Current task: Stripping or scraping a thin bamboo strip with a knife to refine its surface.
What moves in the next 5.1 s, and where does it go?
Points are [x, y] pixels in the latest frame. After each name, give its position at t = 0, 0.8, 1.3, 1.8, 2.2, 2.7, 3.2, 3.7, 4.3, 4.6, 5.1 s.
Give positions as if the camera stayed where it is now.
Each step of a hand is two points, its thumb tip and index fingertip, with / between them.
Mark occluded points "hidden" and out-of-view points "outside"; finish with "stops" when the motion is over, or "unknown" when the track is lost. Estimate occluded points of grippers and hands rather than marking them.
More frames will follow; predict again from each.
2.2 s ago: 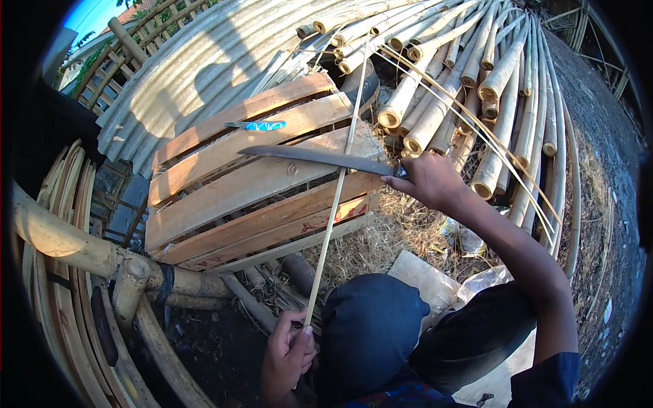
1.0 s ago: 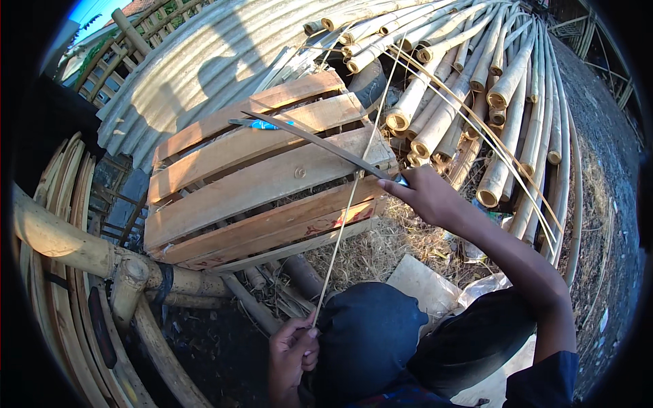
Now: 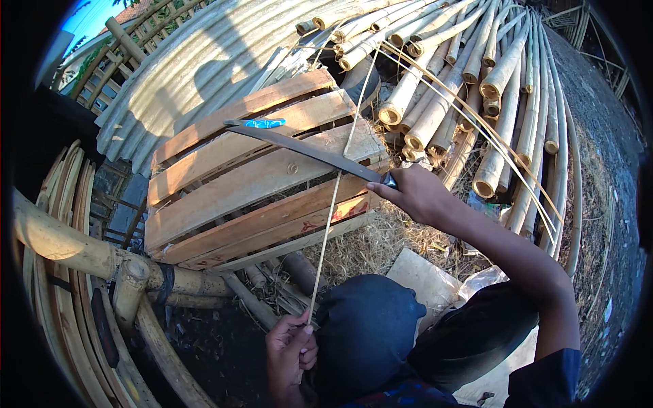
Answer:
thin bamboo strip: [339, 178] [317, 177] [297, 133] [320, 133] [323, 155] [324, 156] [335, 163] [320, 160] [307, 160] [312, 162] [298, 169]
large knife with a long dark blade: [332, 159] [360, 109] [388, 99] [308, 182] [297, 215] [304, 188] [293, 233] [303, 170] [283, 222] [300, 173] [282, 241]
left hand: [306, 328]/[307, 315] [276, 338]/[277, 325] [282, 272]/[286, 259] [296, 270]/[300, 253] [297, 287]/[304, 272] [305, 295]/[306, 280] [304, 301]/[307, 288] [295, 318]/[297, 302] [294, 313]/[295, 298] [294, 323]/[295, 308] [292, 312]/[291, 298]
right hand: [369, 188]/[401, 199] [392, 150]/[405, 147] [418, 129]/[428, 164] [370, 204]/[399, 201] [353, 234]/[380, 223] [357, 210]/[387, 217] [344, 242]/[374, 230] [350, 206]/[382, 208] [335, 247]/[366, 234] [343, 214]/[375, 213] [332, 252]/[362, 238]

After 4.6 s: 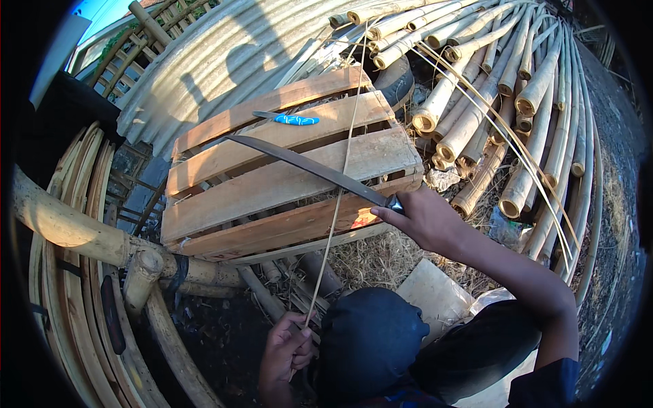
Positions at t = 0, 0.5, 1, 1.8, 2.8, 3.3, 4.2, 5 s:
thin bamboo strip: [345, 165] [330, 171] [338, 162] [277, 160] [404, 124] [365, 74] [219, 54] [301, 47]
large knife with a long dark blade: [332, 176] [306, 245] [330, 175] [384, 100] [356, 138] stops
left hand: [308, 327]/[311, 312] [308, 316]/[308, 302] [302, 328]/[302, 316] [267, 314]/[266, 299] [223, 156]/[233, 142] [311, 97]/[314, 94] [227, 77]/[244, 66] [332, 169]/[342, 161]
right hand: [373, 225]/[404, 225] [357, 263]/[388, 250] [369, 221]/[400, 220] [413, 146]/[430, 160] [467, 127]/[476, 119] [486, 186]/[486, 187] [391, 155]/[403, 155] [309, 21]/[309, 20]

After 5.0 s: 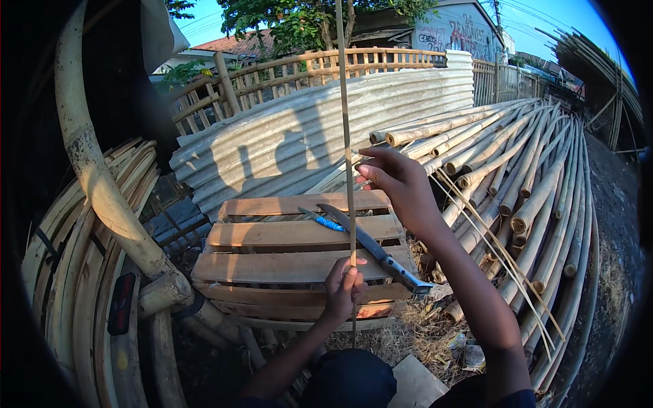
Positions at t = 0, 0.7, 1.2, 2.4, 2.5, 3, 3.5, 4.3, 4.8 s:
thin bamboo strip: [349, 175] [363, 181] [328, 169] [348, 178] [346, 177] [345, 176] [343, 178] [355, 177] [371, 182]
left hand: [351, 267]/[359, 263] [361, 263]/[367, 271] [344, 275]/[351, 282] [353, 278]/[363, 284] unknown
right hand: [362, 171]/[361, 165] [368, 163]/[371, 163] [452, 93]/[449, 105] [353, 197]/[349, 194] [353, 193]/[350, 188] [352, 192]/[350, 188] [357, 185]/[356, 187] [422, 216]/[418, 198] [380, 220]/[377, 213]

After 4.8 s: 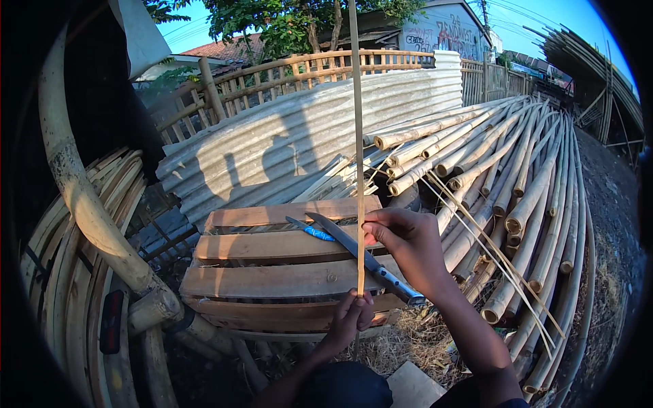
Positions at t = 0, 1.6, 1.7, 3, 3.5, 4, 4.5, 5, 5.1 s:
thin bamboo strip: [360, 189] [358, 205] [361, 208] [346, 210] [347, 207] [345, 210] [349, 203] [350, 144] [352, 129]
large knife with a long dark blade: [365, 258] [365, 258] [365, 258] [365, 258] [365, 258] [365, 258] [368, 260] [427, 234] [434, 235]
left hand: [359, 299]/[369, 302] [361, 293]/[368, 296] [361, 292]/[368, 295] [350, 221]/[353, 207] [352, 224]/[357, 210] [350, 226]/[351, 217] [348, 213]/[361, 219] [352, 142]/[368, 145] [357, 129]/[372, 131]
right hand: [370, 230]/[367, 222] [382, 242]/[383, 238] [369, 258]/[368, 248] [353, 277]/[348, 275] [349, 279]/[353, 275] [350, 280]/[351, 279] [381, 282]/[396, 275] [430, 278]/[436, 273] [431, 285]/[439, 277]

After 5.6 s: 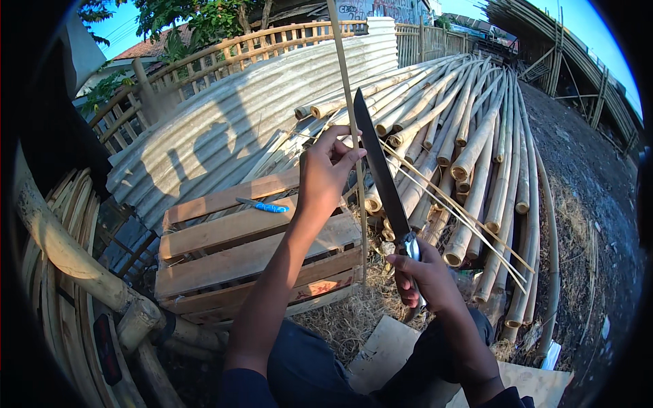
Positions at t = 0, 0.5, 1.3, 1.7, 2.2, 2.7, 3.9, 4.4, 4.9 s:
thin bamboo strip: [353, 128] [355, 147] [367, 153] [368, 152] [361, 149] [364, 149] [353, 146] [353, 141] [347, 134]
large knife with a long dark blade: [394, 209] [377, 218] [380, 226] [380, 241] [381, 226] [380, 204] [375, 249] [389, 234] [392, 230]
left hand: [360, 153]/[355, 144] [362, 158]/[355, 154] [373, 169]/[365, 161] [376, 165]/[368, 157] [372, 160]/[364, 155] [373, 159]/[362, 155] [361, 157]/[354, 150] [361, 152]/[358, 144] [357, 150]/[359, 143]
right hand: [391, 260]/[399, 256] [364, 265]/[371, 273] [363, 273]/[366, 279] [365, 273]/[365, 279] [364, 259]/[370, 272] [355, 251]/[361, 262] [364, 280]/[370, 289] [381, 273]/[383, 278] [382, 276]/[390, 280]

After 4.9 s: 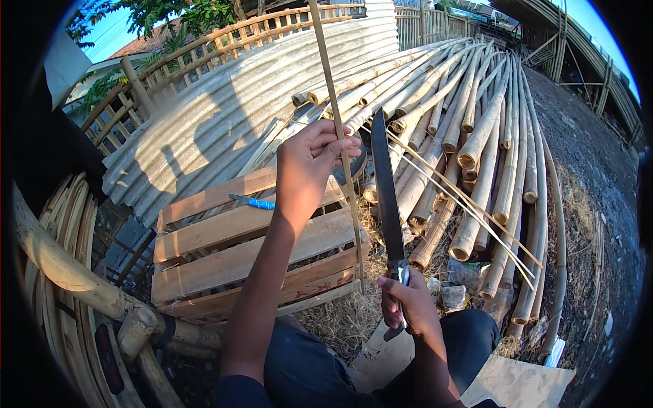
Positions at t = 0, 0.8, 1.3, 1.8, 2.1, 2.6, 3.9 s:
thin bamboo strip: [338, 122] [345, 123] [338, 127] [334, 133] [347, 140] [353, 145] [354, 153]
large knife with a long dark blade: [392, 230] [392, 227] [386, 228] [372, 246] [378, 226] [381, 204] [375, 234]
left hand: [350, 141]/[352, 133] [345, 147]/[362, 145] [349, 155]/[344, 147] [347, 151]/[339, 148] [360, 158]/[350, 154] [364, 164]/[357, 158] [361, 159]/[350, 157]
right hand: [381, 280]/[390, 283] [382, 280]/[391, 284] [393, 264]/[379, 287] [382, 267]/[362, 296] [392, 254]/[361, 285] [385, 244]/[365, 282] [380, 272]/[365, 300]

